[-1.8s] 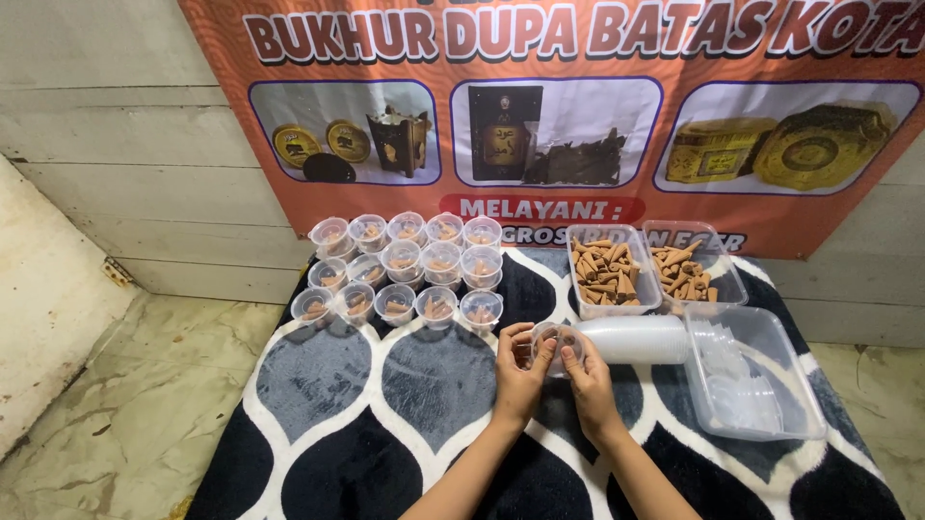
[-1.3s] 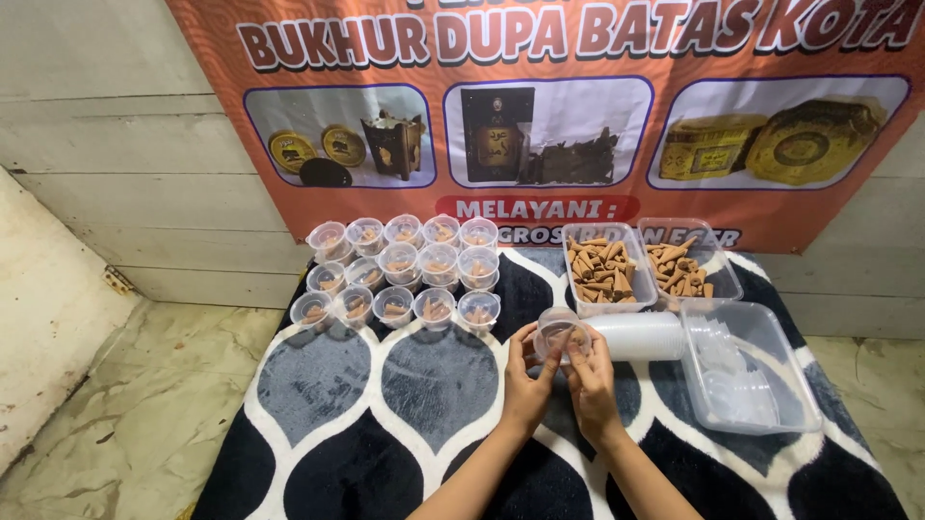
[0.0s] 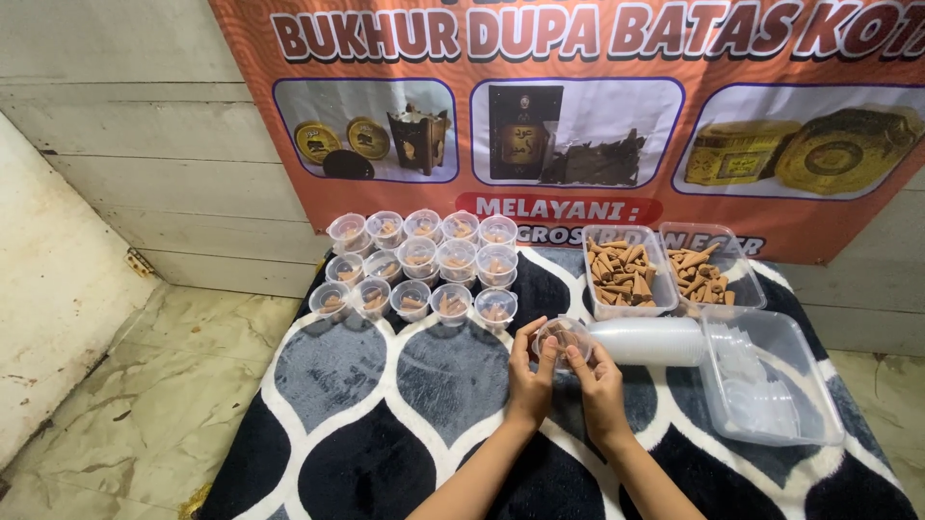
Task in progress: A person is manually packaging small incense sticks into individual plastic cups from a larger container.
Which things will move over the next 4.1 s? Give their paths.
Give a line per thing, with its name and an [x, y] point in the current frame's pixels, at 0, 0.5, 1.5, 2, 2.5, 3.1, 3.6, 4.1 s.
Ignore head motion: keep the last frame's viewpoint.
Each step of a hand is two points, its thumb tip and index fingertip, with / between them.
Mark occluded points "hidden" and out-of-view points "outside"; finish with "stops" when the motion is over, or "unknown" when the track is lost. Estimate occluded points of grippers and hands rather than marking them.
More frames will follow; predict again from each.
lidded plastic cup of incense cones: [562, 344] [572, 342] [555, 355] [540, 352] [551, 365] [548, 360] [550, 363] [540, 358]
left hand: [553, 339]/[547, 320] [554, 339]/[553, 323] [559, 336]/[556, 330] [535, 342]/[534, 323] [548, 343]/[550, 332] unknown
right hand: [569, 350]/[566, 329] [575, 350]/[576, 327] [555, 353]/[551, 337] [544, 366]/[537, 340] [545, 359]/[548, 345] [547, 361]/[537, 345] [550, 360]/[554, 335] [529, 388]/[544, 340]

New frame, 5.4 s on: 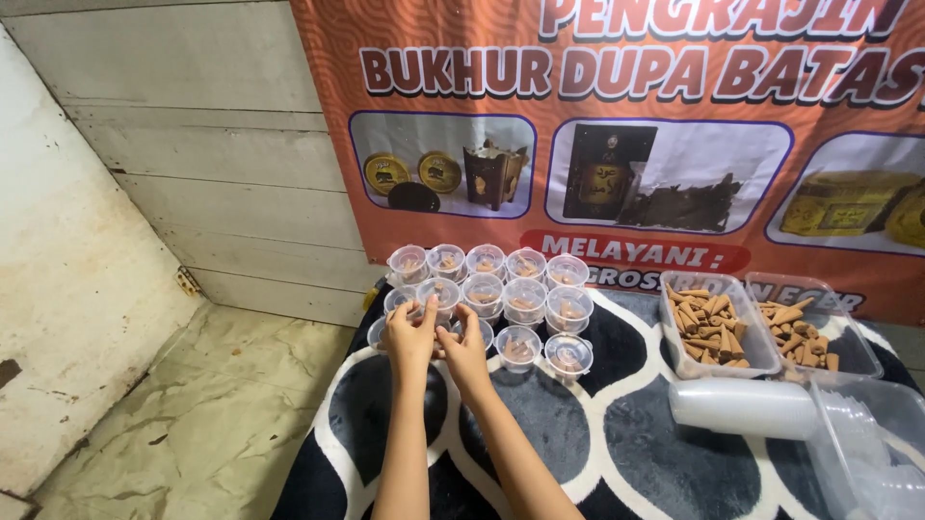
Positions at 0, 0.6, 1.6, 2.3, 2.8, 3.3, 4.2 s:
left hand: [436, 295]/[420, 302] [410, 292]/[425, 308] [409, 287]/[411, 294] [727, 446]/[704, 407] [681, 433]/[686, 387] [664, 431]/[660, 383] [662, 446]/[616, 401]
right hand: [437, 328]/[457, 304] [439, 333]/[454, 303] [430, 342]/[440, 307] [719, 420]/[701, 394] [724, 443]/[698, 385] [720, 435]/[700, 389] [722, 413]/[710, 371]

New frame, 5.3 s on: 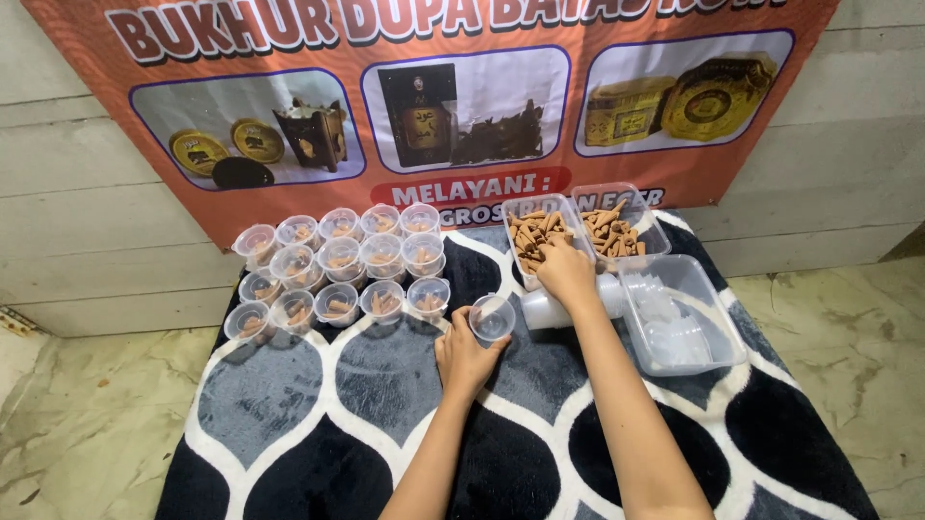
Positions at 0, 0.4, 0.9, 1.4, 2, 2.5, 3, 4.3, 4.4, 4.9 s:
left hand: [509, 338]/[473, 313] [508, 339]/[474, 312] [496, 347]/[475, 310] [489, 342]/[470, 305] [498, 343]/[472, 307] [505, 348]/[477, 313] stops
right hand: [547, 261]/[536, 248] [552, 268]/[529, 240] [500, 325]/[475, 311] [493, 329]/[472, 318] [524, 307]/[501, 287] [550, 267]/[551, 254] [528, 253]/[520, 250] [551, 260]/[552, 258] [550, 259]/[551, 257] [547, 263]/[540, 256]

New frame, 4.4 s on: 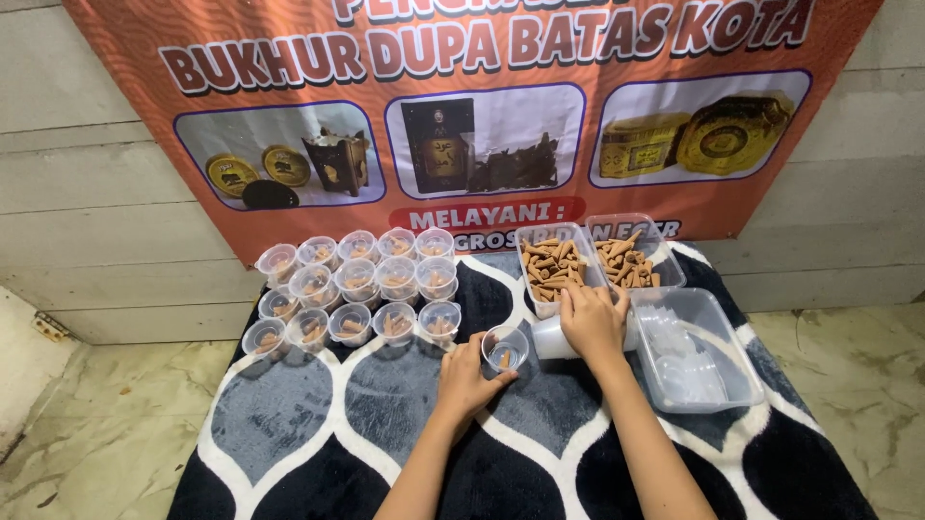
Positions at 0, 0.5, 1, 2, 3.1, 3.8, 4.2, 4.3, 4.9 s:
brown incense cone: hidden hidden [535, 291] [484, 349] [494, 357] stops
right hand: [563, 290]/[564, 287] [559, 294]/[553, 286] [540, 304]/[530, 297] [507, 372]/[481, 352] [573, 289]/[560, 281] [568, 287]/[568, 280] stops

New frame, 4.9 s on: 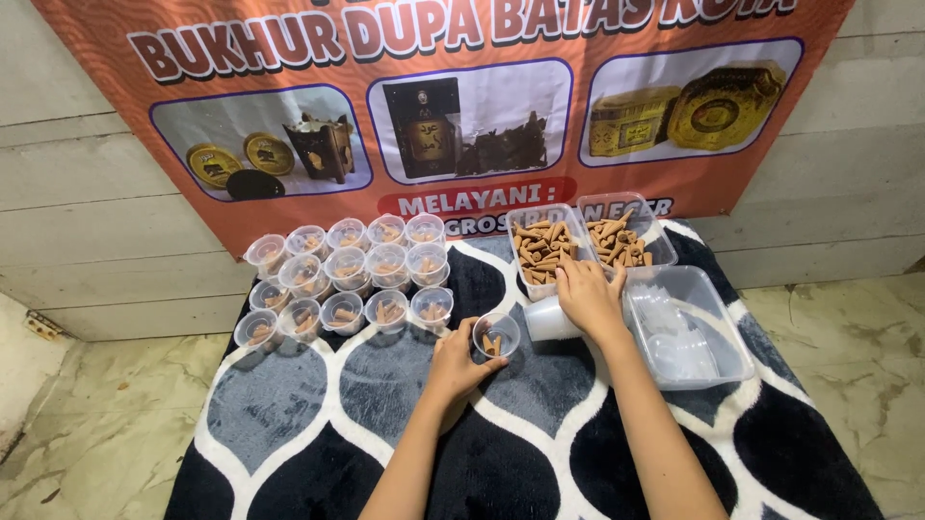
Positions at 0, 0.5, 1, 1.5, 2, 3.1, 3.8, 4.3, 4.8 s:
brown incense cone: hidden hidden hidden [559, 269] [499, 323] [506, 346] stops
right hand: [558, 270]/[559, 266] [557, 271]/[559, 271] [558, 275]/[557, 272] [554, 283]/[555, 274] [511, 324]/[510, 319] [544, 273]/[552, 268] [536, 268]/[555, 283] [537, 269]/[554, 280] [538, 268]/[549, 275]

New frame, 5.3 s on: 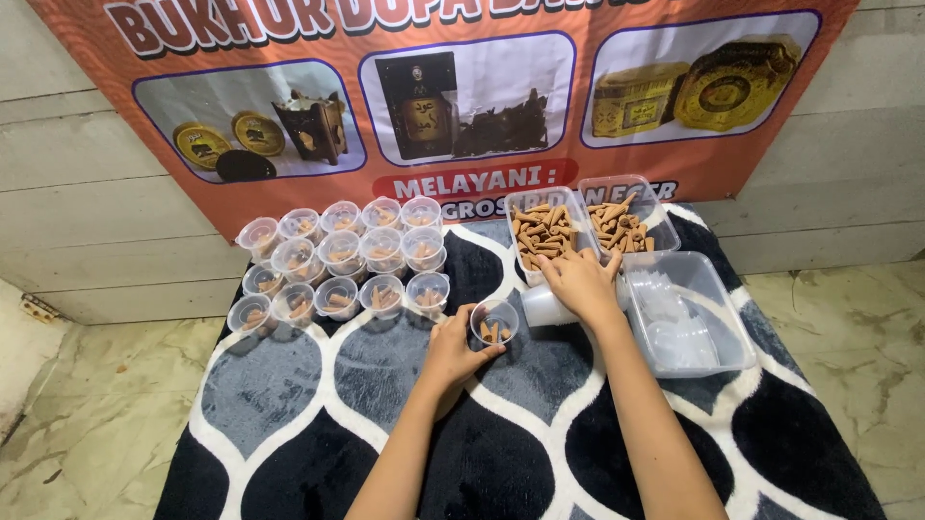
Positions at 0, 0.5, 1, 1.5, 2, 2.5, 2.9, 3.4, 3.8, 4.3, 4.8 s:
brown incense cone: hidden [550, 253] [551, 251] [503, 298] [487, 309] [495, 319] stops
right hand: [539, 256]/[549, 274] [543, 253]/[546, 271] [548, 249]/[541, 256] [511, 298]/[511, 310] [492, 311]/[494, 320] [514, 271]/[511, 264] [545, 254]/[549, 248] [545, 256]/[547, 262] stops

